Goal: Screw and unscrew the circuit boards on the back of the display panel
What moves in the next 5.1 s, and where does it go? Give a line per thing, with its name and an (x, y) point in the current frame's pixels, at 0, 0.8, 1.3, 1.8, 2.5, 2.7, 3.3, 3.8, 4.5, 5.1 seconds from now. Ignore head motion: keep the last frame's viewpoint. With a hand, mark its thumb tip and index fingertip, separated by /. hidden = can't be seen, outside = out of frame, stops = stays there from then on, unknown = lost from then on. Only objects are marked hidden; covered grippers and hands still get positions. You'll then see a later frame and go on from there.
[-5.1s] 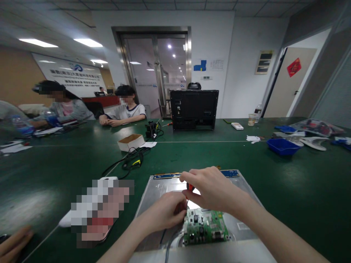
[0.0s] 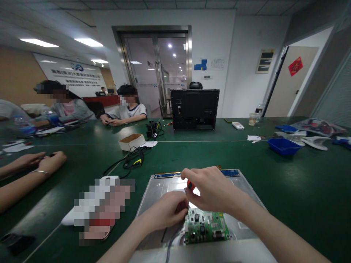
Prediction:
red and black screwdriver: (190, 188) (190, 190) (190, 189) (190, 189) (190, 188) (192, 184) (197, 177) (198, 177) (200, 175) (205, 177)
right hand: (191, 190)/(187, 185) (191, 194)/(185, 187) (189, 190)/(186, 186) (190, 190)/(186, 186) (186, 190)/(187, 185) (187, 187)/(188, 181) (192, 179)/(194, 173) (192, 179)/(195, 173) (194, 177)/(196, 172) (199, 181)/(200, 173)

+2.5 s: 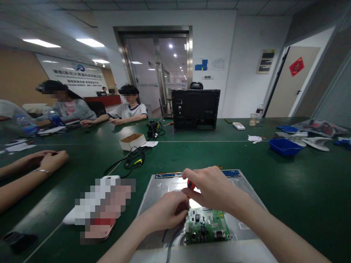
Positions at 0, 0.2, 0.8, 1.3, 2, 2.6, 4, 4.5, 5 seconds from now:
red and black screwdriver: (191, 188) (193, 184) (198, 177) (199, 177) (200, 175) (206, 177) (203, 197) (194, 210) (191, 214)
left hand: (183, 212)/(186, 212) (183, 213)/(187, 212) (178, 193)/(180, 194) (183, 198)/(185, 201) (180, 200)/(182, 203) (179, 217)/(185, 222) (186, 240)/(191, 242) (184, 243)/(194, 233) (183, 242)/(193, 235)
right hand: (187, 190)/(188, 185) (188, 187)/(188, 181) (192, 179)/(195, 173) (192, 179)/(196, 173) (194, 177)/(197, 172) (199, 181)/(201, 173) (196, 207)/(191, 195) (188, 225)/(186, 213) (185, 228)/(186, 218)

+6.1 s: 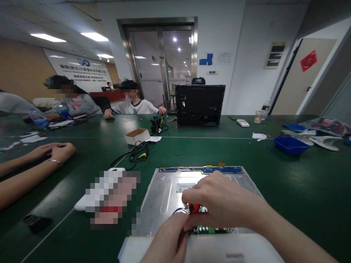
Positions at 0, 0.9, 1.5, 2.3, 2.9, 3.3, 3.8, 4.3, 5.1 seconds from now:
right hand: (186, 227)/(195, 213) (192, 218)/(188, 211) (197, 220)/(187, 211) (192, 219)/(190, 214) (192, 218)/(191, 210) (199, 221)/(191, 212) (199, 223)/(190, 211) (197, 223)/(193, 214) (200, 222)/(190, 212)

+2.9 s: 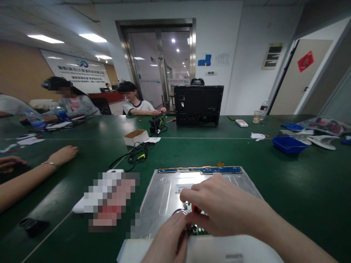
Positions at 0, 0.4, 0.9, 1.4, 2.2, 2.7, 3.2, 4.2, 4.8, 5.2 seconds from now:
right hand: (191, 219)/(190, 211) (198, 222)/(190, 213) (198, 224)/(189, 212) (196, 224)/(192, 215) (199, 223)/(189, 213) (200, 227)/(191, 217) (195, 224)/(189, 214) stops

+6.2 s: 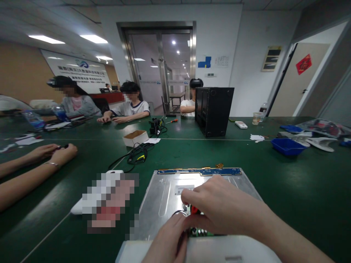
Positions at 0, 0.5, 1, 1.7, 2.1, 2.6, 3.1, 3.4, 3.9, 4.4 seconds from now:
right hand: (186, 226)/(191, 211) (194, 218)/(191, 212) (199, 227)/(189, 216) (197, 224)/(186, 211) (192, 225)/(185, 208) (191, 219)/(187, 205) (196, 224)/(184, 211) (190, 226)/(191, 214) (190, 222)/(190, 211) (190, 216)/(188, 206)

